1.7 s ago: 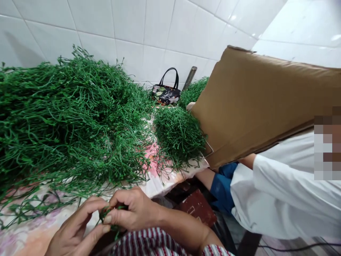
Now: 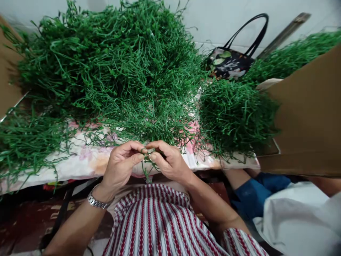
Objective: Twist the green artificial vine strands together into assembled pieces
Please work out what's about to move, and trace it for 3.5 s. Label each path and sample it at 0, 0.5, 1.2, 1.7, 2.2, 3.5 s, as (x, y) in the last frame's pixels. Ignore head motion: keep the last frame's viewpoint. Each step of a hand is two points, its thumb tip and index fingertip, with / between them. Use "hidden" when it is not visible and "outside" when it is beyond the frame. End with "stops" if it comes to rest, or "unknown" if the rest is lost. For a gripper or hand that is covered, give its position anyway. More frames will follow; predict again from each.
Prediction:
small green artificial vine sprig: (148, 159) (146, 162) (153, 180) (147, 172) (141, 164) (144, 164)
left hand: (146, 154)/(144, 151) (145, 156)/(148, 155) (129, 183)/(147, 184) unknown
right hand: (152, 152)/(148, 148) (149, 159)/(150, 158) (174, 189)/(174, 192) (251, 99)/(254, 98) (265, 99)/(260, 96) (148, 160)/(148, 163)

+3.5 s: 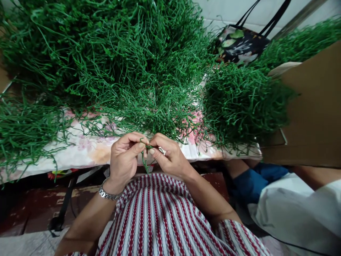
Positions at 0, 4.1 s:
left hand: (147, 144)/(144, 143) (154, 147)/(163, 136)
right hand: (150, 150)/(149, 153) (190, 123)/(194, 108)

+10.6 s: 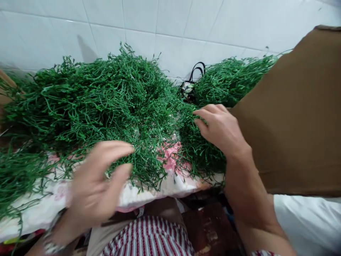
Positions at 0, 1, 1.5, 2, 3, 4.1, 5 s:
long branched green vine sprig with buds: hidden (248, 17) (241, 106) (178, 155) (133, 190) (126, 195) (124, 214)
left hand: (129, 172)/(134, 154) (144, 144)/(143, 142) (141, 163)/(135, 139) (150, 170)/(159, 158) (131, 175)/(132, 171) (124, 184)/(129, 180) (128, 191)/(129, 195)
right hand: (196, 119)/(193, 116) (237, 23)/(237, 26) unknown

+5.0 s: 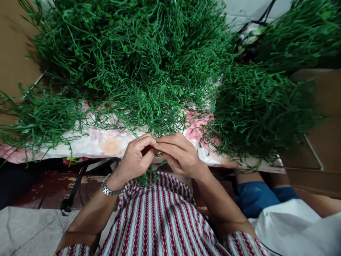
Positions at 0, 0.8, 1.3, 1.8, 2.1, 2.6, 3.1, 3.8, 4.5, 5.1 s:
long branched green vine sprig with buds: (151, 166) (153, 161) (155, 163) (154, 158) (156, 166) (155, 167) (155, 163) (156, 166) (162, 165) (164, 168)
left hand: (156, 148)/(157, 152) (152, 149)/(154, 151) (157, 153)/(160, 154) (155, 153)/(160, 153) (157, 157)/(159, 163) (156, 156)/(155, 163) (158, 153)/(161, 154) (155, 154)/(156, 159) (161, 158)/(162, 161) (158, 164)/(155, 176)
right hand: (162, 154)/(156, 146) (183, 146)/(174, 136) (166, 152)/(162, 151) (163, 153)/(162, 152) (166, 157)/(164, 160) (163, 161)/(161, 156) (166, 153)/(161, 150) (163, 156)/(161, 153) (178, 148)/(172, 150) (164, 173)/(167, 171)

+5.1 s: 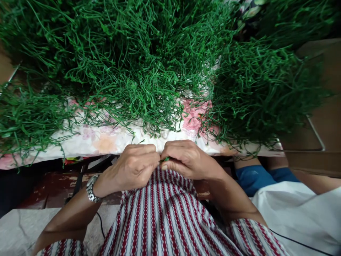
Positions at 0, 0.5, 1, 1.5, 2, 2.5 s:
long branched green vine sprig with buds: (161, 162) (144, 164) (145, 164) (149, 160) (139, 163) (139, 165)
left hand: (154, 159)/(151, 171) (152, 141)/(156, 145) (155, 142)/(160, 136) (150, 149)/(152, 158) (149, 150)/(148, 155) (149, 145)/(152, 145)
right hand: (160, 168)/(164, 165) (162, 144)/(161, 147) (154, 148)/(156, 147) (162, 151)/(161, 156) (166, 138)/(165, 144) (151, 149)/(149, 149)

